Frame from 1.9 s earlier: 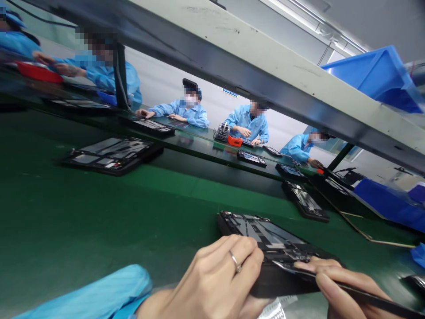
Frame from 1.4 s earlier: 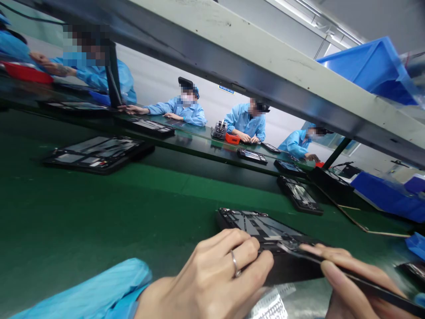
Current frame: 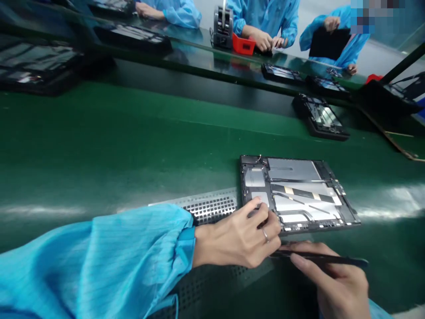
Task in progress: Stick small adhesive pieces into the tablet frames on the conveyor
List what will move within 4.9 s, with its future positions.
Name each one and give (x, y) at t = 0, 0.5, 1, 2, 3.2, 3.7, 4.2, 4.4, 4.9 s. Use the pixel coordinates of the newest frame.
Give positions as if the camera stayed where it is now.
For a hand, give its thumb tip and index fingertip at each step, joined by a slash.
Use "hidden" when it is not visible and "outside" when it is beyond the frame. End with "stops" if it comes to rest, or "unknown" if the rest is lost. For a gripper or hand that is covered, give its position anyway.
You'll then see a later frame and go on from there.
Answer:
black tweezers: (320, 258) (311, 246) (310, 246) hidden hidden hidden (372, 197) (370, 197) (385, 196)
open tablet frame on black tray: (297, 194) (288, 192) (289, 191) hidden hidden (252, 87) (207, 77) (213, 83) (213, 83)
right hand: (292, 260)/(288, 259) (284, 251)/(283, 247) (281, 249)/(281, 253) unknown

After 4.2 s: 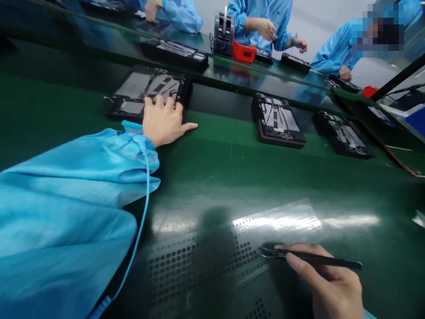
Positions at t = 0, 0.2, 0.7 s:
black tweezers: (311, 258) (313, 253) (336, 249)
open tablet frame on black tray: (149, 94) (160, 101) (160, 101)
left hand: (200, 118)/(179, 105) (226, 171)/(221, 153) (266, 269)/(288, 257)
right hand: (288, 256)/(284, 254) (293, 251)/(290, 251) (316, 251)/(312, 248)

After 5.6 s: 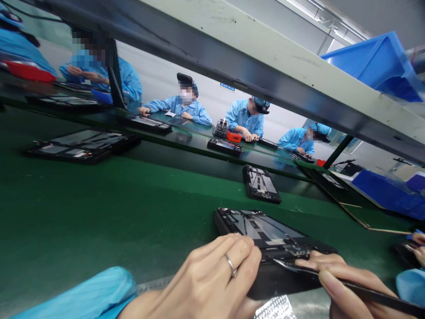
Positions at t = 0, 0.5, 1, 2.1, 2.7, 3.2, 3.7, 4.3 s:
black tweezers: hidden hidden hidden (350, 306) outside (350, 288) (350, 267) (349, 266)
open tablet frame on black tray: (272, 244) (274, 243) (273, 242) (292, 262) (293, 263) (300, 257) (296, 252) (295, 253)
left hand: (230, 296)/(258, 262) (248, 275)/(265, 258) (271, 283)/(278, 259) (274, 293)/(273, 299) (275, 308)/(274, 306) (277, 283)/(280, 271) (282, 269)/(280, 255) (278, 269)/(280, 255)

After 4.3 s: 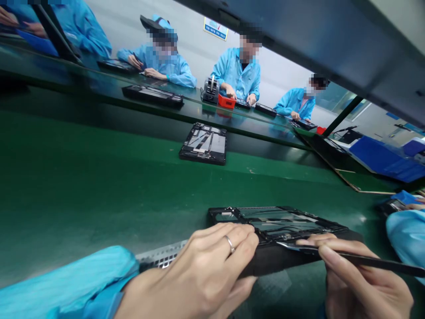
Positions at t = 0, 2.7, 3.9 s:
black tweezers: (352, 258) (201, 239) (247, 171)
open tablet frame on black tray: (280, 232) (59, 111) (59, 111)
left hand: (250, 267)/(258, 243) (195, 150)/(195, 144) (193, 204)/(203, 183)
right hand: (319, 256)/(325, 250) (185, 240)/(183, 243) (240, 171)/(242, 173)

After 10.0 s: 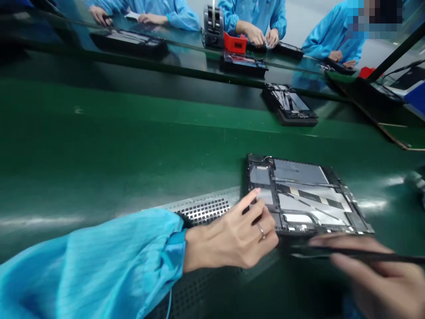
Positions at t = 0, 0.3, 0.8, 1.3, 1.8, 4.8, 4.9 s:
black tweezers: (359, 254) (316, 252) (316, 251) outside outside (322, 195) (326, 196)
open tablet frame on black tray: (305, 197) (302, 197) (303, 197) (314, 195) (320, 193) (160, 90) (160, 90)
left hand: (269, 231)/(268, 229) (270, 236)/(268, 237) (269, 239)/(267, 238) (273, 232)/(285, 216) (296, 235)/(288, 200) (253, 179)/(264, 168) (270, 209)/(289, 202)
right hand: (316, 258)/(312, 253) (288, 257)/(286, 255) (287, 255)/(285, 258) (372, 246)/(384, 237) (383, 225)/(405, 226) (307, 196)/(302, 201) (311, 197)/(307, 202)

